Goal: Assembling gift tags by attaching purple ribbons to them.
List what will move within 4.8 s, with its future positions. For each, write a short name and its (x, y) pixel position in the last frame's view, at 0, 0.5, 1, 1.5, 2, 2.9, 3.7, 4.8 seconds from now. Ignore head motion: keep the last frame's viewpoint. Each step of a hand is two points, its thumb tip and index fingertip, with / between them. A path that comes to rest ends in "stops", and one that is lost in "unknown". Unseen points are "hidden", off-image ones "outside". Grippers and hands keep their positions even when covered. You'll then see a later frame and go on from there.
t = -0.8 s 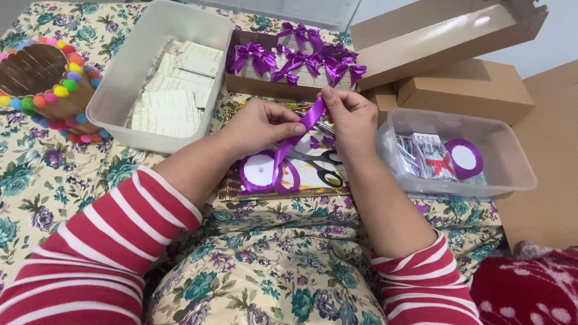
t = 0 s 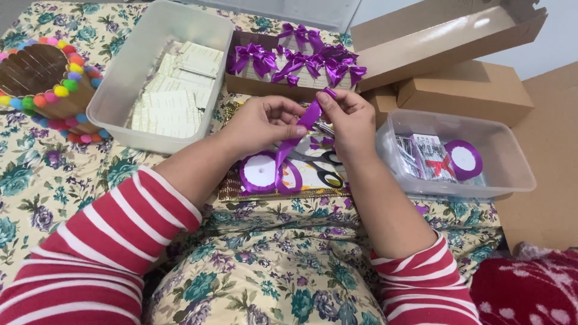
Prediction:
left hand: (305, 135)/(304, 113) (304, 137)/(306, 107) (305, 134)/(308, 109) (305, 136)/(307, 109) (303, 133)/(308, 124) (302, 130)/(312, 121) (302, 131)/(308, 109) (302, 139)/(312, 128)
right hand: (318, 92)/(320, 91) (325, 89)/(320, 96) (328, 87)/(323, 93) (329, 90)/(322, 91) (326, 88)/(325, 89) (322, 93)/(323, 94) (327, 90)/(324, 92) (331, 85)/(324, 95)

